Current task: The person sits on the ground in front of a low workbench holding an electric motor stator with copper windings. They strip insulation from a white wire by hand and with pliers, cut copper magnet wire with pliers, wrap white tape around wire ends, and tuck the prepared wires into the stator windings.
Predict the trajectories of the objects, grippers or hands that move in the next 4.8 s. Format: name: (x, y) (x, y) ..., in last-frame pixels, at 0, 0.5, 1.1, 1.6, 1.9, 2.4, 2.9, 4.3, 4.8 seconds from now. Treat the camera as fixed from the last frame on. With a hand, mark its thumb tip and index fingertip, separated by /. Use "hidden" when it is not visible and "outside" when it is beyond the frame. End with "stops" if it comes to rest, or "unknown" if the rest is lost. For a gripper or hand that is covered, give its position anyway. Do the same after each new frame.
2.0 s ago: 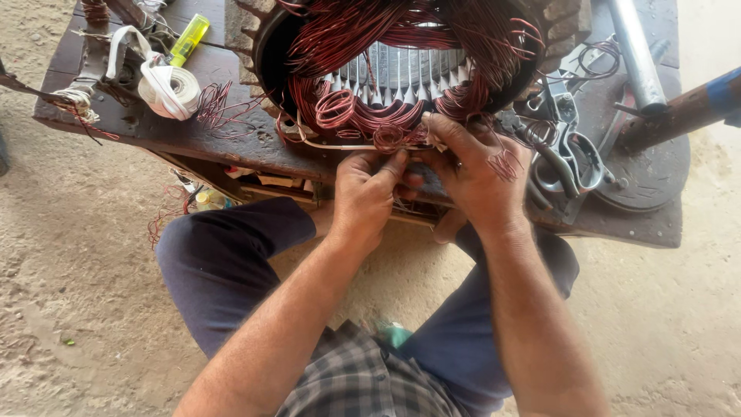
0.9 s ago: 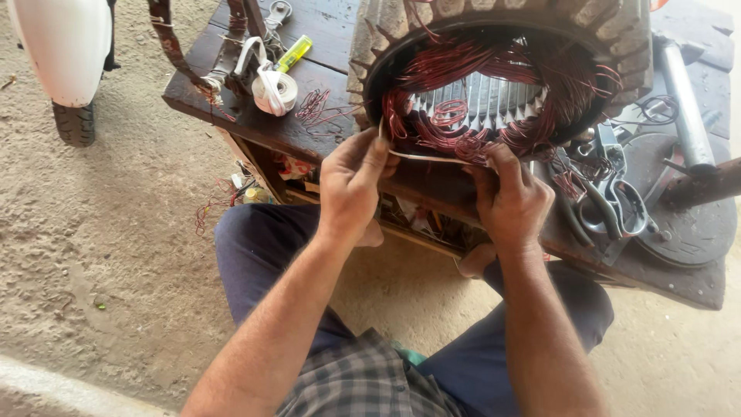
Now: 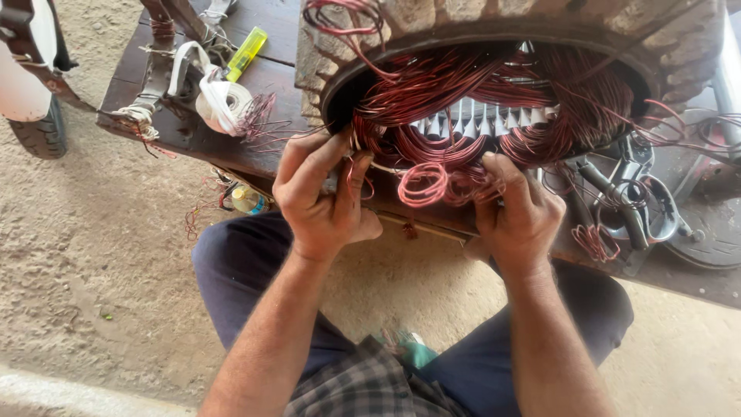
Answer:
left hand: (363, 154)/(346, 132) (363, 174)/(336, 137) (401, 185)/(390, 172) (450, 195)/(459, 195) (456, 191)/(462, 186) (453, 182)/(465, 178) (418, 175)/(429, 173) (445, 316)/(442, 297) (505, 338)/(526, 294)
right hand: (485, 180)/(493, 157) (470, 174)/(492, 160) (457, 190)/(490, 156) (480, 195)/(500, 168) (482, 189)/(496, 160) (488, 181)/(496, 158) (479, 186)/(499, 159) (695, 258)/outside (556, 247)/(617, 208)

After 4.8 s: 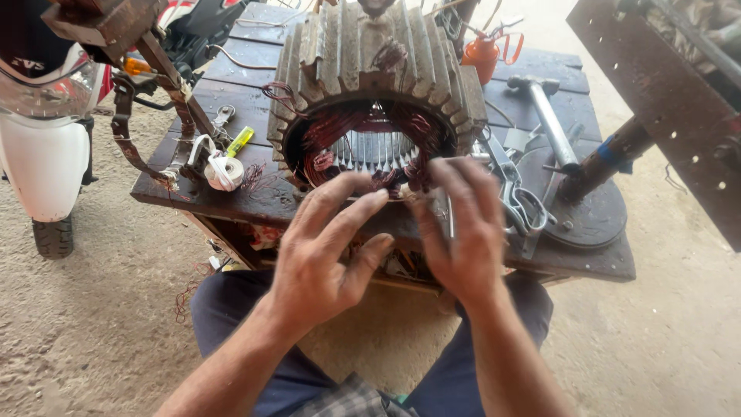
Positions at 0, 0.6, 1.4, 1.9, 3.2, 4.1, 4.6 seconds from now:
left hand: (384, 234)/(376, 191) (396, 244)/(402, 201) (389, 255)/(398, 214) (454, 246)/(462, 212) (481, 222)/(483, 202) (455, 155)/(473, 147) (487, 247)/(504, 241)
right hand: (424, 201)/(440, 168) (412, 246)/(428, 204) (480, 180)/(504, 151) (485, 144)/(478, 137) (461, 163)/(466, 130) (560, 287)/(559, 274) (450, 155)/(449, 153)

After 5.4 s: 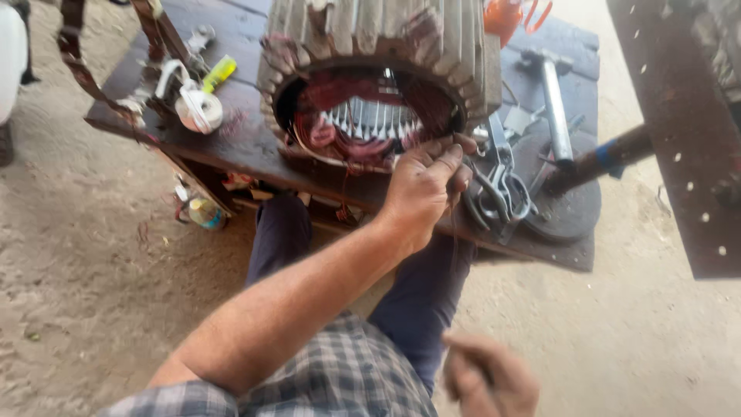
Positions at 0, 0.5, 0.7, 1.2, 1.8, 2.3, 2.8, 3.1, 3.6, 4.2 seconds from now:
copper lead wire pair: (453, 214) (450, 234) (448, 232) (452, 228) (446, 229) (443, 221) (448, 217) (448, 215) hidden hidden
left hand: (459, 150)/(476, 150) (451, 267)/(468, 268) (426, 309)/(440, 305) (447, 175)/(462, 174) (445, 210)/(459, 214) (440, 208)/(454, 214) (448, 211)/(461, 213) (449, 213)/(460, 215) (425, 221)/(431, 207) (367, 195)/(364, 162)
right hand: (474, 343)/(466, 322) (441, 155)/(460, 131) (450, 149)/(456, 136) (454, 290)/(452, 280) (468, 273)/(438, 297) (484, 347)/(462, 347) (453, 265)/(461, 258) (451, 275)/(452, 269) (392, 319)/(391, 312) (358, 155)/(361, 105)

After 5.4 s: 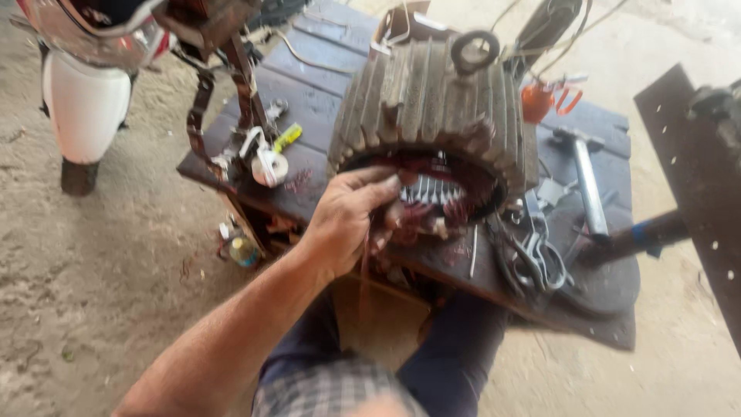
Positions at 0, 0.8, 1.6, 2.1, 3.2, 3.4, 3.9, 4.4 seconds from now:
long copper lead wire pair: (367, 255) (361, 255) (376, 253) (377, 256) (343, 250) (349, 239) (346, 197) (339, 247)
left hand: (395, 183)/(412, 185) (277, 250)/(316, 263) outside (319, 245)/(343, 235) (338, 244)/(353, 237) (308, 298)/(330, 284) (197, 274)/(224, 284) (386, 172)/(386, 189)
right hand: (351, 345)/(357, 324) (390, 208)/(388, 202) (427, 212)/(429, 200) (380, 175)/(392, 161) (404, 205)/(414, 176) (383, 178)/(382, 162) (375, 185)/(378, 182) (308, 325)/(309, 306)

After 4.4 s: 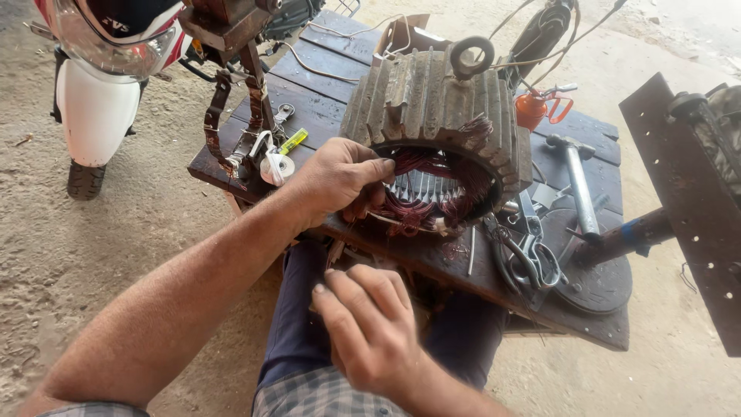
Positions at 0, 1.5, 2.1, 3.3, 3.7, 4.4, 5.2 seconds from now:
copper lead wire pair: hidden hidden hidden hidden (505, 306) (505, 306) (488, 270)
long copper lead wire pair: (345, 237) (304, 265) (313, 226) (328, 206) (313, 244) stops
left hand: (390, 167)/(390, 183) (371, 178)/(369, 162) (390, 170)/(379, 161) (281, 299)/(274, 295) (210, 244)/(220, 256) (431, 314)/(434, 300) (505, 281)/(515, 295)
right hand: (319, 301)/(321, 282) (314, 364)/(308, 356) (408, 188)/(406, 155) (403, 191)/(411, 159) (412, 323)/(426, 308) (541, 300)/(548, 298) (494, 281)/(510, 268)

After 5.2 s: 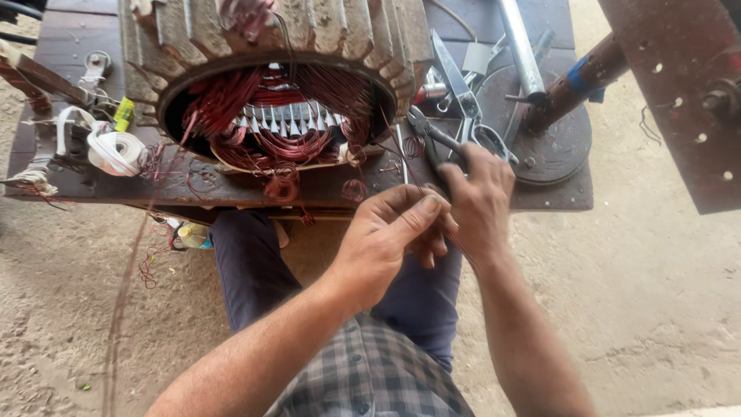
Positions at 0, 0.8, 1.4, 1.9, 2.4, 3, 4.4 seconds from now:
dark-handled pliers: (435, 140) (477, 178) (407, 271) (394, 271) (398, 274) (438, 288) (226, 282)
copper lead wire pair: (413, 185) (398, 227) (383, 222) (376, 222) (383, 198) (393, 166) (393, 166)
long copper lead wire pair: (125, 264) (125, 264) (125, 264) (125, 264) (125, 264) (125, 264) (146, 244)
left hand: (428, 200)/(445, 209) (410, 284)/(416, 278) (383, 294)/(377, 290) (371, 292)/(366, 292) (368, 283)/(358, 281) (399, 185)/(385, 166) (150, 329)/(172, 322)
right hand: (433, 188)/(446, 166) (460, 219)/(456, 211) (421, 311)/(405, 289) (407, 295)/(423, 277) (410, 301)/(419, 286) (436, 313)/(427, 296) (267, 317)/(246, 298)

